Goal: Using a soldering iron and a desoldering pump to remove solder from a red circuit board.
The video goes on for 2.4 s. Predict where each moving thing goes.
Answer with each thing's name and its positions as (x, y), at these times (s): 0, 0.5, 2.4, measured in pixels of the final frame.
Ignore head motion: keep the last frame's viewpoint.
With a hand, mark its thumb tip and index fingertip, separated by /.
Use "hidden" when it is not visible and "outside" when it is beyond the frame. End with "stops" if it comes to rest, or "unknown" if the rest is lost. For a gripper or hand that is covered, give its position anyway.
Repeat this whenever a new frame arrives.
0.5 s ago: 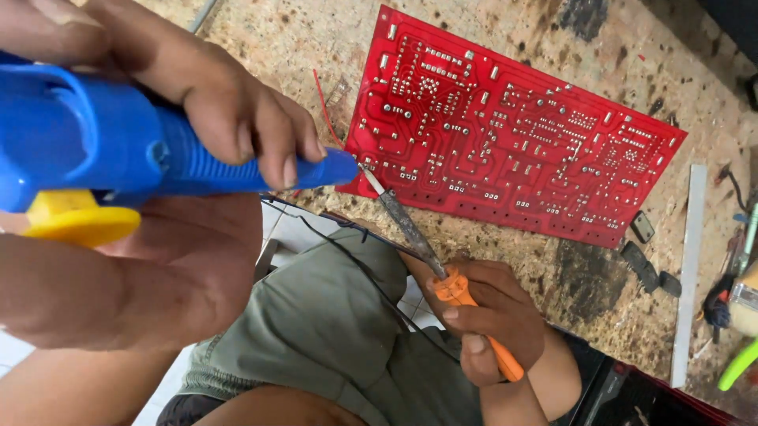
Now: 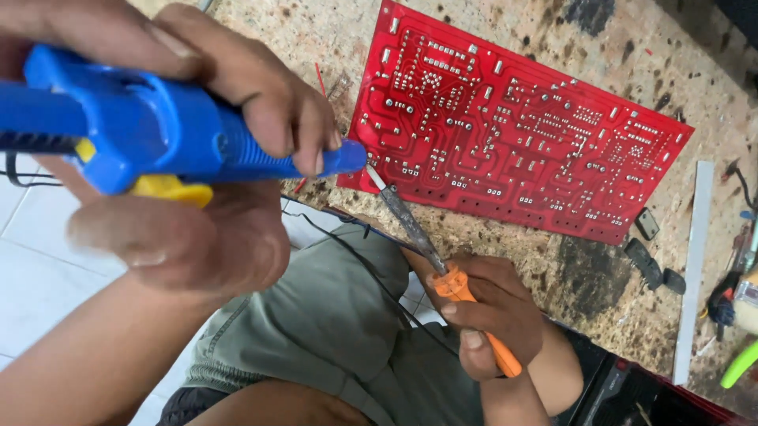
blue and yellow desoldering pump: (160, 133) (208, 323) outside
orange-handled soldering iron: (445, 277) (413, 303) hidden
left hand: (132, 187)/(216, 90) (292, 379)/(287, 304) unknown
right hand: (477, 332)/(446, 313) (386, 405)/(398, 349) (715, 364)/outside

